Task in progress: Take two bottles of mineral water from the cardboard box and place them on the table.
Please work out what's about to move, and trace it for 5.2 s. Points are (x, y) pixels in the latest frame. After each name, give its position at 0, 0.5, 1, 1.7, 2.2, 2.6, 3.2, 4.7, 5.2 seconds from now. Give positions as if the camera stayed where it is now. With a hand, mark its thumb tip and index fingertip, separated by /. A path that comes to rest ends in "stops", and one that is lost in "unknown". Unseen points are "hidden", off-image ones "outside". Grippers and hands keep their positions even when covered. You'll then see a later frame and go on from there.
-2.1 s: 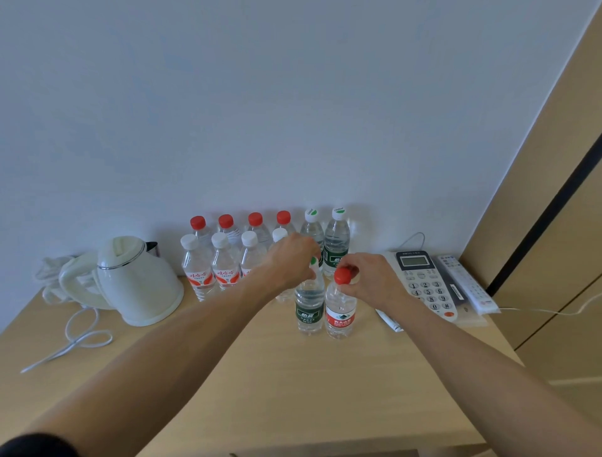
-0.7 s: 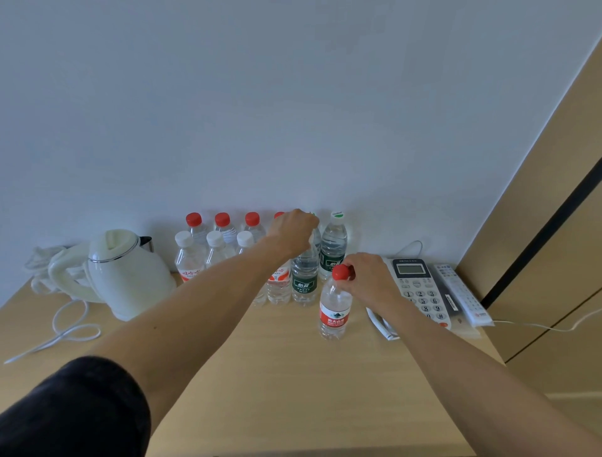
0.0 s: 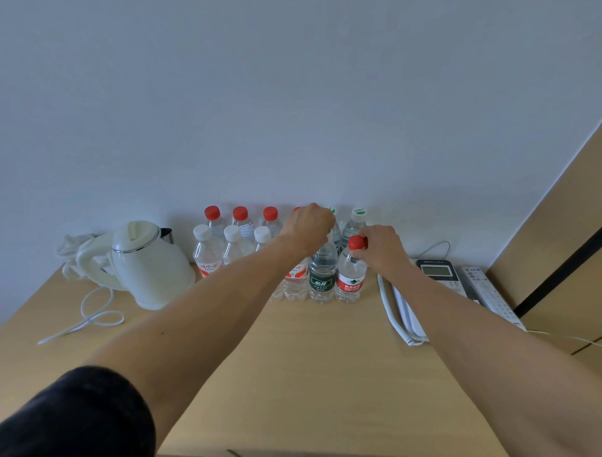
green-label water bottle with white cap: (323, 270) (320, 276) (319, 276) (309, 283) (309, 283) (309, 283) hidden hidden hidden
red-label water bottle with red cap: (351, 272) (349, 278) (348, 278) (342, 293) (342, 293) (342, 293) hidden hidden hidden
left hand: (322, 231)/(324, 222) (327, 234)/(323, 224) (324, 234)/(323, 224) (285, 200)/(270, 186) (330, 190)/(320, 172) (483, 248)/(480, 222) outside unknown
right hand: (352, 252)/(360, 246) (354, 252)/(362, 244) (352, 253)/(358, 242) (363, 208)/(371, 198) (384, 194)/(396, 180) (533, 273)/(563, 261) unknown

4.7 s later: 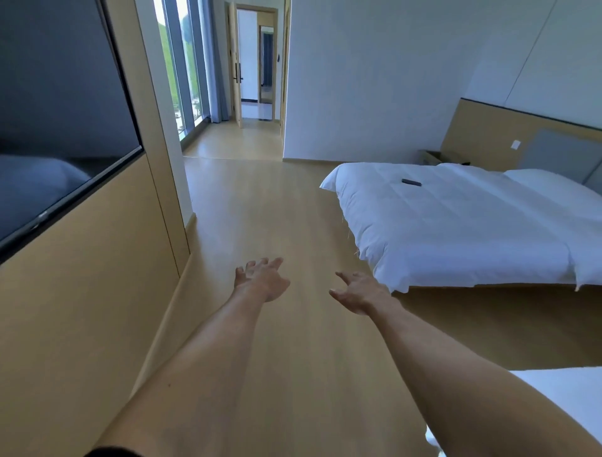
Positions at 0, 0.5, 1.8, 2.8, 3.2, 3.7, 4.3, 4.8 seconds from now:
left hand: (285, 278)/(280, 256) (290, 207)/(285, 196) (280, 139)/(277, 136) (294, 121)/(291, 118) (295, 113)/(294, 112) (306, 112)/(306, 110) (326, 108)/(326, 106) (350, 112)/(352, 111)
right hand: (332, 288)/(338, 270) (326, 214)/(332, 207) (294, 140)/(299, 139) (304, 121)/(308, 121) (307, 113)/(311, 114) (316, 113)/(321, 114) (335, 111)/(340, 113) (356, 115)/(362, 118)

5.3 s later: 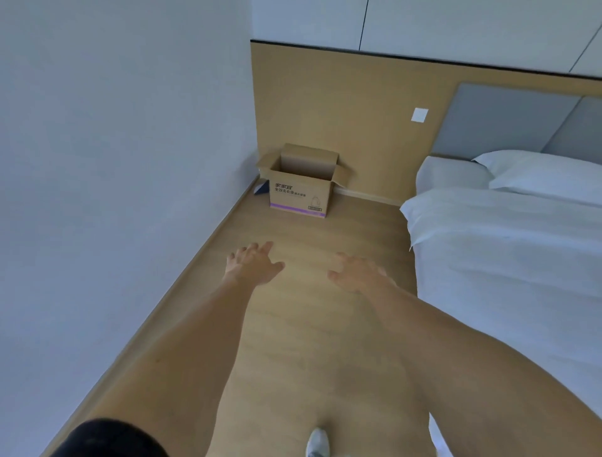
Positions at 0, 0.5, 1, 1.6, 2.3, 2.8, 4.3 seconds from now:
left hand: (282, 261)/(271, 242) (280, 187)/(271, 182) (289, 152)/(284, 148) (289, 122)/(287, 119) (291, 115)/(289, 116) (299, 125)/(296, 125) (304, 183)/(300, 181)
right hand: (329, 271)/(338, 254) (313, 192)/(321, 185) (316, 156)/(321, 155) (313, 124)/(321, 122) (310, 115)/(315, 116) (314, 128)/(318, 132) (309, 186)/(315, 183)

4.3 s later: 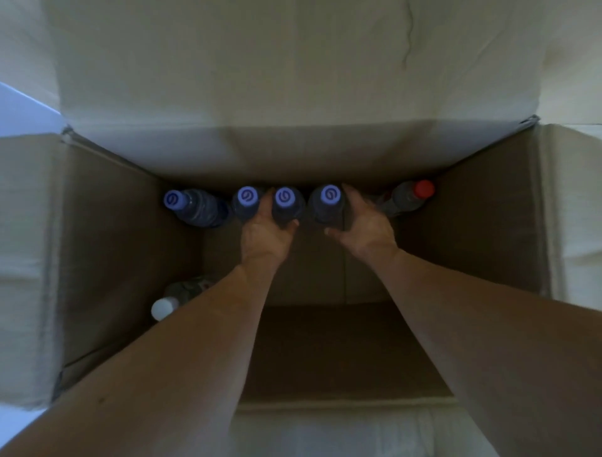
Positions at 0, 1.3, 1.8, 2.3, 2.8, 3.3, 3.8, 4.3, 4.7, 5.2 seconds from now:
Ganten water bottle with blue cap: (287, 205) (295, 241) (286, 251) (268, 266) hidden hidden hidden hidden hidden hidden
Ganten water bottle with blue cap: (326, 204) (335, 242) (349, 251) (557, 271) hidden hidden hidden hidden hidden hidden
left hand: (296, 219)/(271, 189) (305, 262)/(289, 229) (304, 221)/(295, 207) (286, 299)/(262, 205) unknown
right hand: (325, 231)/(344, 184) (332, 264)/(337, 228) (340, 235)/(335, 213) unknown

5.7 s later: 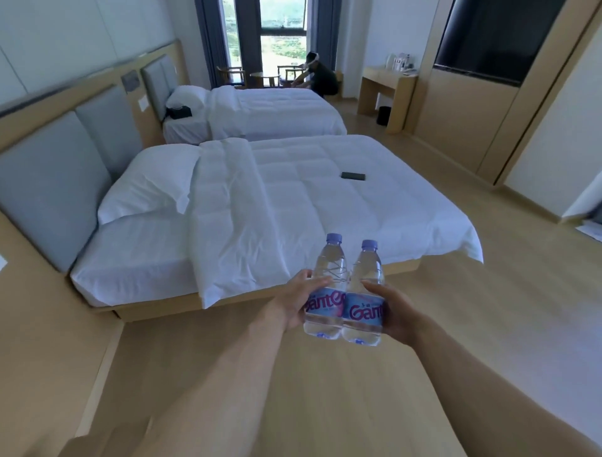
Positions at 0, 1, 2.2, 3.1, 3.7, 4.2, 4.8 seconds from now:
Ganten water bottle with blue cap: (326, 290) (528, 266) (570, 203) outside (557, 134) (536, 123) (513, 107)
Ganten water bottle with blue cap: (364, 297) (570, 287) (598, 215) outside (578, 136) (549, 127) (518, 112)
left hand: (335, 282)/(324, 282) (545, 260)/(532, 258) (582, 199)/(572, 200) outside (566, 130)/(555, 129) (545, 118)/(533, 119) (519, 104)/(510, 104)
right hand: (357, 287)/(356, 286) (568, 274)/(564, 274) (600, 208)/(596, 212) outside (579, 131)/(575, 135) (550, 121)/(544, 127) (519, 106)/(514, 110)

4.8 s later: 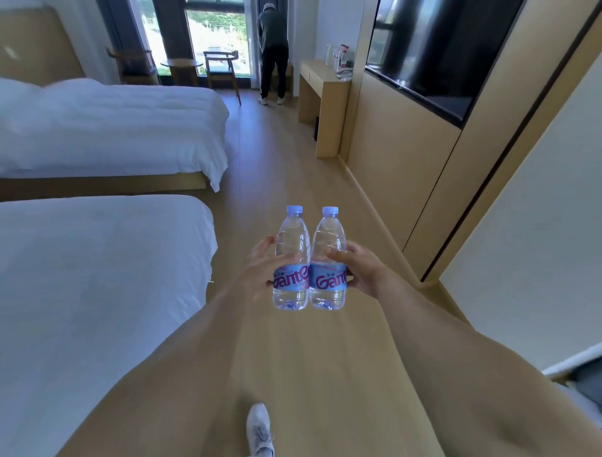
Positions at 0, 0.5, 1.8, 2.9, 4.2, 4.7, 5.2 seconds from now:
Ganten water bottle with blue cap: (292, 262) (257, 182) (270, 115) (253, 86) (253, 67) (256, 64) (267, 57)
Ganten water bottle with blue cap: (328, 262) (284, 186) (285, 119) (264, 88) (261, 69) (264, 65) (275, 58)
left hand: (303, 260)/(291, 244) (264, 178)/(259, 173) (274, 111)/(269, 110) (256, 83)/(252, 82) (255, 65)/(253, 65) (258, 61)/(257, 61) (269, 55)/(268, 55)
right hand: (324, 251)/(326, 248) (279, 177)/(283, 179) (282, 113)/(285, 117) (262, 83)/(265, 87) (259, 64)/(262, 68) (262, 61)/(265, 65) (273, 54)/(275, 59)

